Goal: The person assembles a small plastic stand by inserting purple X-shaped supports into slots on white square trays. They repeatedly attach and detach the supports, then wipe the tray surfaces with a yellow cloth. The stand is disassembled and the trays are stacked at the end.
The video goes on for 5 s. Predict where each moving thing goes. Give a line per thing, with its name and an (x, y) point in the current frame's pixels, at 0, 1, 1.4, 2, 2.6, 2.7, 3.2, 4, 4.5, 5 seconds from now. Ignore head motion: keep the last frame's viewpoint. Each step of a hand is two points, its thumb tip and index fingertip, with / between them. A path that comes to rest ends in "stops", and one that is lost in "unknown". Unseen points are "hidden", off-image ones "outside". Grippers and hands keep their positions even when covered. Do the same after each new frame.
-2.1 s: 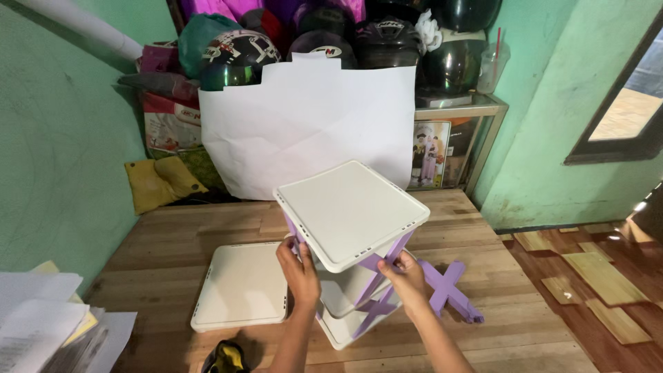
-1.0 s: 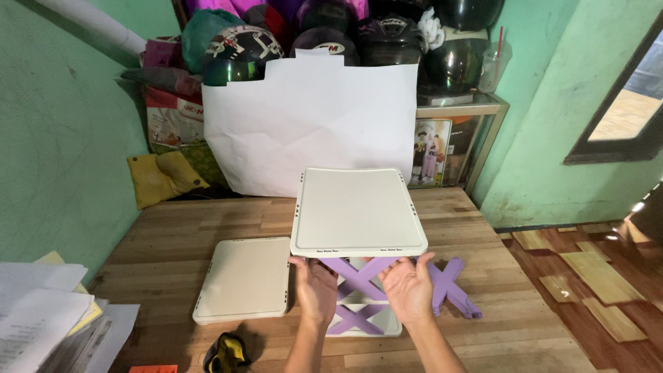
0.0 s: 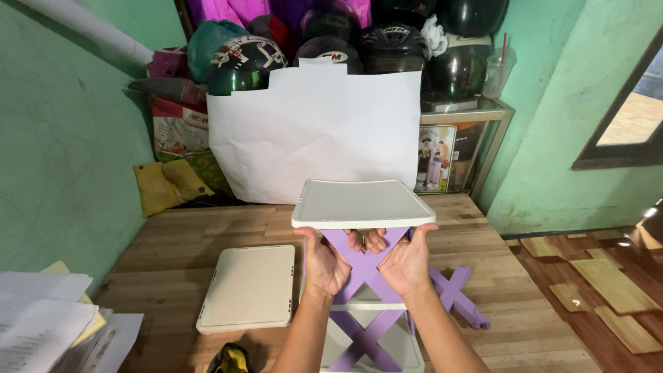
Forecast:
white square tray: (360, 202) (364, 202) (362, 208) (359, 213) (360, 212) (360, 215) (368, 212) (357, 215) stops
purple X-shaped support: hidden hidden hidden (412, 253) (408, 252) (408, 254) (403, 264) (370, 285) (368, 287) (372, 283)
purple X-shaped support: (364, 267) (376, 270) (374, 277) (326, 270) (322, 264) (322, 266) (312, 250) (297, 275) stops
left hand: (294, 223)/(347, 230) (321, 246)/(355, 239) (343, 258)/(354, 262) (302, 239)/(315, 235) (303, 242)/(306, 239) (309, 250)/(302, 244) (323, 265)/(305, 256) (299, 265)/(330, 243) (305, 261)/(349, 255) (320, 258)/(354, 255)
right hand: (440, 217)/(387, 235) (451, 222)/(398, 238) (449, 234)/(396, 233) (425, 254)/(428, 245) (396, 259)/(405, 247) (396, 261)/(405, 247) (391, 278)/(402, 259) (433, 262)/(385, 258) (428, 266)/(387, 260) (433, 254)/(389, 258)

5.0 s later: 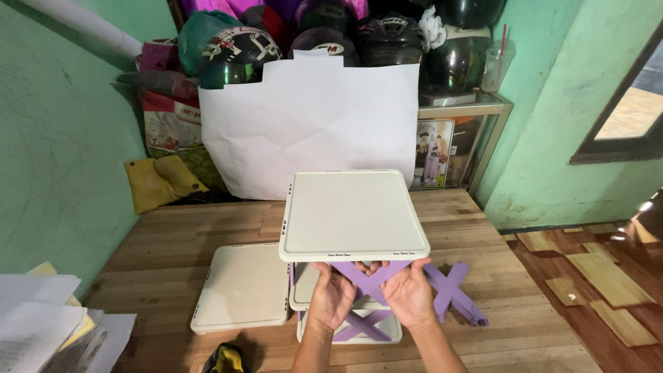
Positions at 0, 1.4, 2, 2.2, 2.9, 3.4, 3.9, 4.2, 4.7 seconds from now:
white square tray: (352, 213) (354, 191) (353, 192) (355, 194) (356, 198) (353, 204) (343, 209) (316, 187) (271, 239)
white and purple tiered stand: (352, 294) (353, 275) (354, 276) (355, 279) (352, 284) (353, 291) (352, 289) (346, 281) (364, 268)
purple X-shaped support: (368, 284) (370, 253) (371, 256) (372, 258) (371, 268) (374, 283) (372, 286) (370, 284) (369, 279)
purple X-shaped support: (292, 275) (296, 236) (295, 241) (296, 241) (296, 244) (287, 237) stops
left hand: (314, 259)/(349, 256) (315, 209)/(356, 220) (318, 212)/(358, 224) (315, 212)/(356, 221) (313, 220)/(354, 227) (338, 220)/(318, 213) (307, 229)/(297, 219) (269, 211)/(269, 204) (186, 253)/(207, 244)
right hand: (430, 254)/(385, 259) (435, 212)/(388, 224) (433, 208)/(393, 231) (436, 207)/(393, 229) (427, 222)/(389, 224) (414, 230)/(393, 245) (379, 273)/(385, 270) (378, 266)/(384, 261) (399, 264)/(417, 252)

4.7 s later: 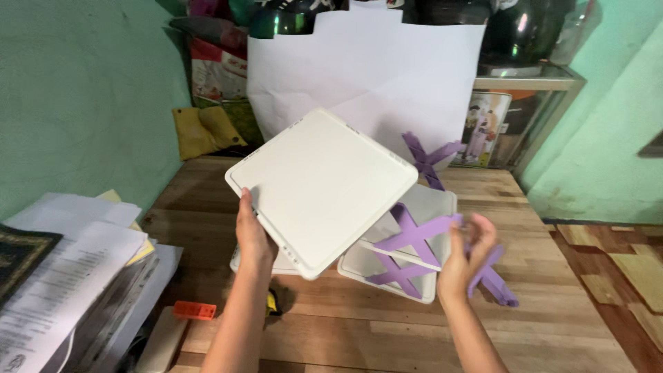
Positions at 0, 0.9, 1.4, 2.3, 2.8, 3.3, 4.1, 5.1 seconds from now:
white square tray: (319, 190) (275, 234) (281, 237) stops
white and purple tiered stand: (402, 238) (402, 238) (402, 238) (402, 238) (402, 238) (396, 220) (391, 221) (385, 224)
purple X-shaped support: (414, 235) (414, 235) (414, 235) (414, 235) (414, 235) (412, 236) (420, 182) (409, 208)
purple X-shaped support: (339, 186) (339, 186) (339, 186) (339, 186) (339, 186) (339, 186) (352, 161) (342, 174)
left hand: (244, 192)/(260, 188) (226, 268)/(225, 270) (232, 267)/(230, 260) (235, 263)/(218, 256) (310, 248)/(298, 231) (401, 254)/(384, 234) (401, 214)/(389, 201) (397, 230)/(381, 218)
right hand: (449, 225)/(468, 215) (316, 252)/(314, 251) (312, 264)/(319, 255) (311, 274)/(320, 258) (350, 262)/(348, 255) (413, 256)/(438, 241) (420, 215)/(436, 203) (412, 233)/(429, 222)

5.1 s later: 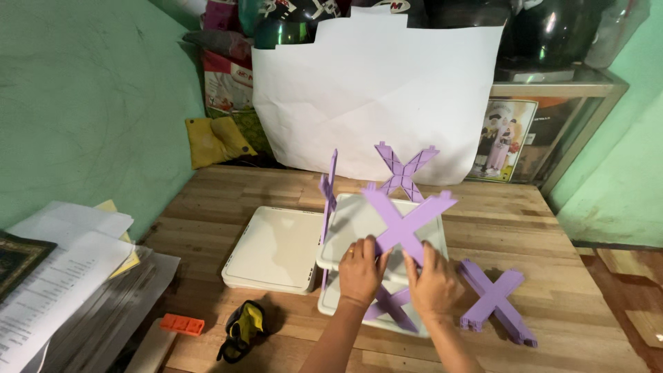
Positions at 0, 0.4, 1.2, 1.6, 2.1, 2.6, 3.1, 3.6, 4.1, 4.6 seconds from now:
purple X-shaped support: (401, 229) (397, 234) (401, 234) (487, 243) (493, 289) (497, 291) (494, 297) stops
purple X-shaped support: (328, 192) (325, 201) (326, 201) (326, 201) (326, 201) (326, 201) (326, 201) (323, 202) (337, 232) (336, 227)
left hand: (388, 253)/(371, 239) (384, 258)/(368, 245) (391, 261)/(374, 249) (469, 277)/(454, 259) (487, 314)/(470, 293) (489, 312)/(477, 291) (423, 289)/(422, 269) (326, 256)/(313, 239) (365, 283)/(336, 270) (345, 256)/(323, 223)
right hand: (406, 256)/(426, 245) (399, 261)/(416, 253) (406, 264)/(424, 253) (493, 274)/(508, 263) (506, 314)/(520, 309) (495, 295)/(507, 288) (441, 269)/(445, 260) (384, 290)/(392, 269) (424, 286)/(423, 264) (366, 305)/(357, 282)

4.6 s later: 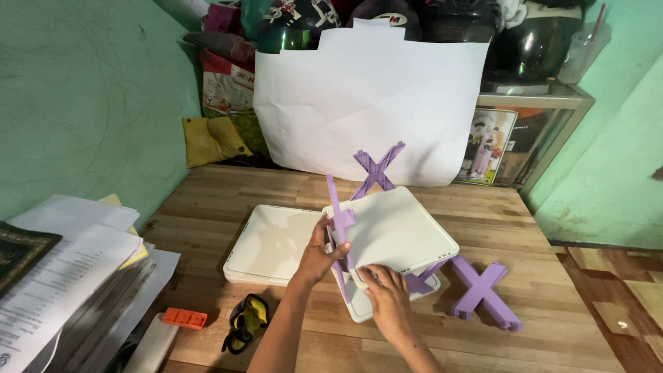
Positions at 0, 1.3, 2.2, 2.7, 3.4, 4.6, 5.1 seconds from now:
purple X-shaped support: (341, 220) (397, 220) (407, 198) (408, 193) (413, 193) (402, 196) (406, 194)
left hand: (350, 247)/(328, 217) (382, 245)/(369, 233) (395, 224)/(378, 215) (397, 218)/(379, 213) (401, 223)/(385, 212) (398, 218)/(379, 208) (384, 245)/(368, 222)
right hand: (370, 291)/(361, 270) (406, 251)/(424, 241) (414, 228)/(430, 220) (413, 221)/(429, 217) (419, 225)/(437, 221) (412, 225)/(430, 221) (416, 226)/(436, 216)

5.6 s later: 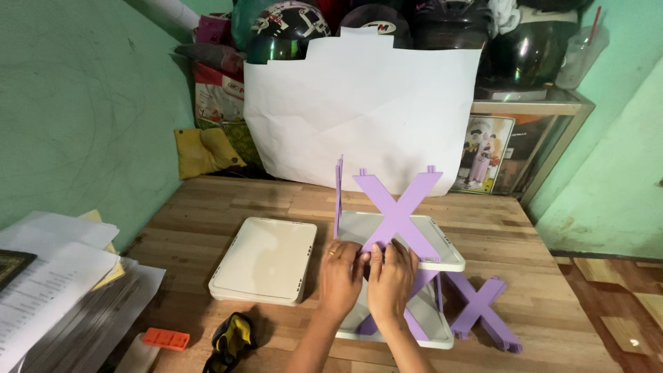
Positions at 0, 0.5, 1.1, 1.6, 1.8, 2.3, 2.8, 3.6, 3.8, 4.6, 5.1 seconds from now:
white and purple tiered stand: (395, 253) (399, 252) (399, 254) (398, 252) (396, 250) (396, 250) (388, 260) (373, 252) stops
purple X-shaped support: (397, 216) (403, 217) (406, 217) (402, 228) (401, 218) (406, 222) (396, 248) (420, 225) (475, 247) (487, 295) (487, 294)
left hand: (364, 252)/(359, 251) (372, 253)/(368, 257) (375, 251)/(371, 256) (382, 256)/(374, 256) (383, 249)/(375, 248) (384, 244)/(376, 247) (372, 267)/(365, 270) (395, 254)/(396, 260) (443, 278)/(442, 277) (478, 322)/(460, 302) (469, 318)/(465, 297)
right hand: (374, 246)/(382, 245) (381, 245)/(387, 253) (386, 243)/(391, 251) (386, 254)/(389, 261) (389, 248)/(390, 252) (388, 246)/(389, 249) (376, 276)/(380, 274) (445, 269)/(453, 263) (493, 287)/(518, 273) (499, 322)/(513, 313) (493, 305)/(503, 297)

